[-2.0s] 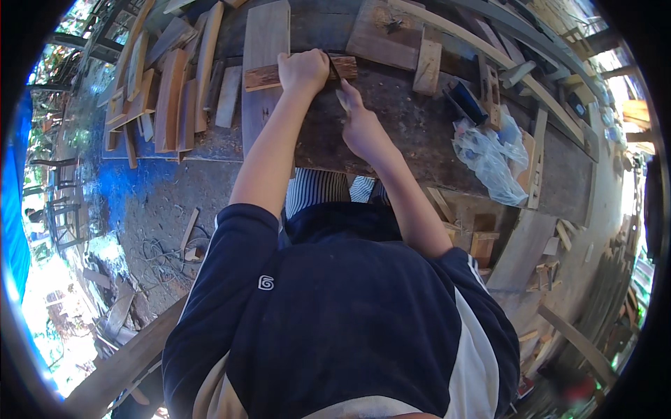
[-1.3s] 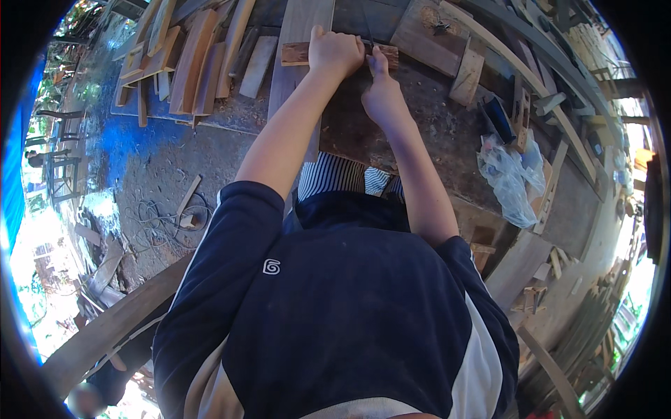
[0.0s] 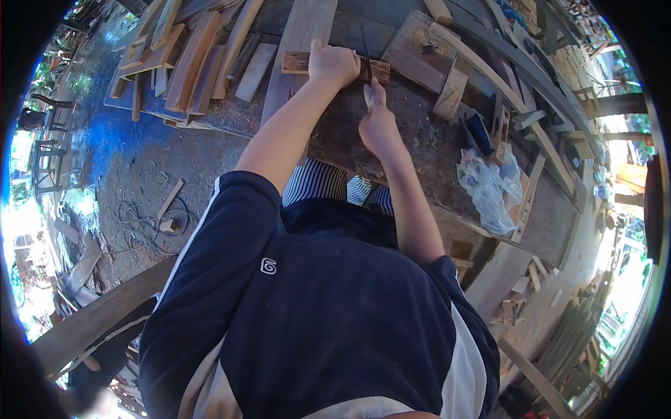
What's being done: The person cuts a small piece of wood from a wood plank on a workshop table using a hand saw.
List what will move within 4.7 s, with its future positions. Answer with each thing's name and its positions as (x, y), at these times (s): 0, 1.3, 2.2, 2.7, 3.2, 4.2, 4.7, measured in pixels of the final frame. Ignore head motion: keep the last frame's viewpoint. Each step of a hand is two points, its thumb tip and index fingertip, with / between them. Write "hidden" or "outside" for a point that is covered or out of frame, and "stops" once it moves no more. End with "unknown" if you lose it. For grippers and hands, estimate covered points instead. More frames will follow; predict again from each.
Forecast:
small hand saw: (368, 65) (369, 61) (375, 87) (374, 86) (371, 60) (369, 64) (373, 82)
right hand: (369, 116)/(377, 80) (372, 112)/(379, 78) (377, 138)/(383, 103) (376, 135)/(382, 101) (372, 106)/(378, 75) (373, 108)/(379, 76) (376, 130)/(382, 97)

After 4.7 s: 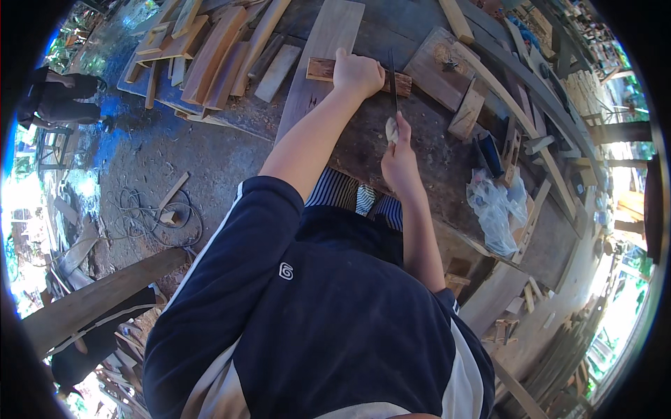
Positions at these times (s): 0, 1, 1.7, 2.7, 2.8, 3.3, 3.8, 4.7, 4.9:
small hand saw: (395, 96) (394, 91) (397, 113) (393, 70) (394, 89) (394, 75) (393, 71) (395, 106) (395, 86)
right hand: (393, 144)/(402, 112) (392, 140)/(400, 109) (398, 163)/(403, 126) (391, 120)/(399, 87) (394, 142)/(401, 107) (395, 126)/(401, 92) (392, 120)/(398, 87) (395, 161)/(402, 122) (395, 142)/(402, 104)

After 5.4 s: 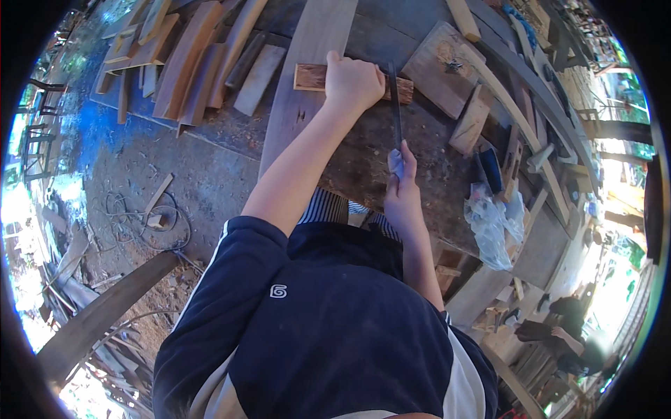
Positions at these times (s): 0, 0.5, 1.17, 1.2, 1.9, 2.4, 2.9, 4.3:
small hand saw: (396, 120) (393, 107) (391, 122) (391, 124) (396, 121) (397, 103) (394, 74) (402, 130)
right hand: (395, 173)/(404, 139) (393, 165)/(404, 128) (389, 168)/(403, 135) (388, 174)/(402, 141) (389, 173)/(405, 140) (394, 163)/(406, 123) (392, 124)/(402, 89) (399, 191)/(411, 154)

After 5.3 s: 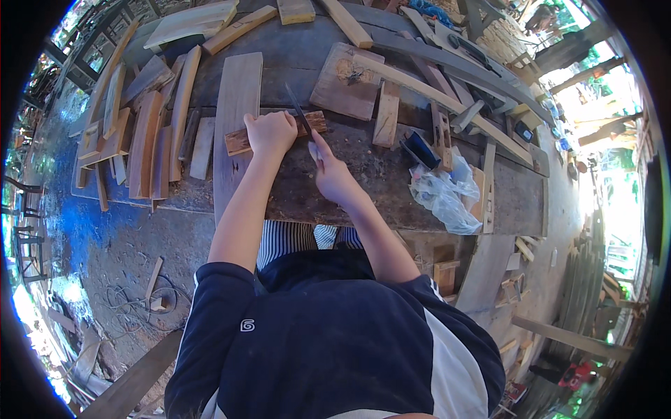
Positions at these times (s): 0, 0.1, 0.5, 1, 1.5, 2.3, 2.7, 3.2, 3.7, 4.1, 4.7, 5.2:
small hand saw: (304, 120) (299, 112) (313, 144) (300, 111) (301, 112) (296, 110) (312, 144) (300, 113) (301, 108) (310, 135) (310, 136) (303, 116)
right hand: (321, 165)/(318, 132) (315, 156)/(312, 122) (333, 195)/(327, 157) (316, 148)/(312, 118) (320, 153)/(314, 122) (313, 153)/(307, 117) (331, 192)/(325, 155) (316, 153)/(313, 122) (317, 150)/(313, 120) (327, 181)/(321, 149) (330, 183)/(324, 151) (319, 156)/(313, 125)

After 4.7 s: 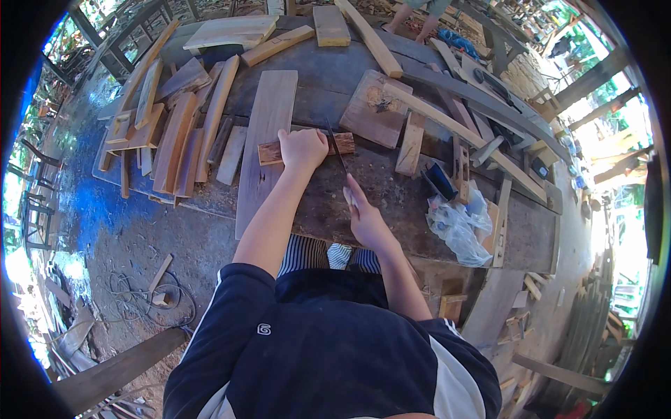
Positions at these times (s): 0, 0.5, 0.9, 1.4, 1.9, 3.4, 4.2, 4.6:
small hand saw: (340, 157) (334, 137) (335, 138) (343, 156) (341, 158) (342, 154) (333, 132) (344, 161)
right hand: (353, 205)/(351, 173) (346, 177)/(343, 147) (348, 175)/(346, 146) (354, 202)/(353, 171) (350, 200)/(349, 170) (354, 199)/(353, 169) (341, 166)/(342, 138) (357, 205)/(356, 175)

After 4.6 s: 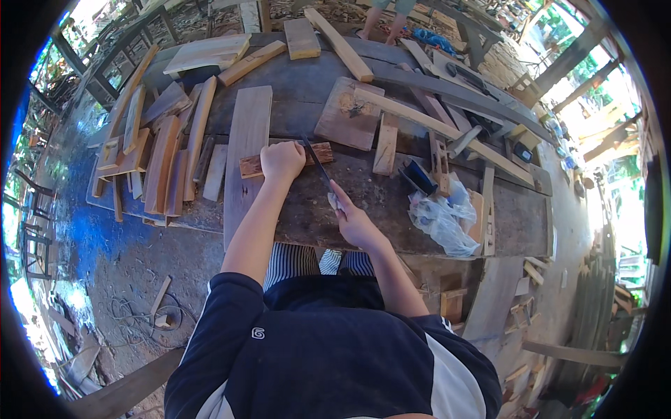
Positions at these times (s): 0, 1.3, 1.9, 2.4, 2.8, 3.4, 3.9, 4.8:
small hand saw: (321, 169) (321, 169) (317, 163) (311, 151) (312, 151) (319, 163) (320, 172) (322, 168)
right hand: (337, 210)/(334, 180) (339, 211)/(334, 182) (332, 204)/(329, 173) (323, 187)/(321, 158) (322, 192)/(321, 162) (331, 203)/(327, 173) (335, 217)/(332, 187) (336, 210)/(332, 179)

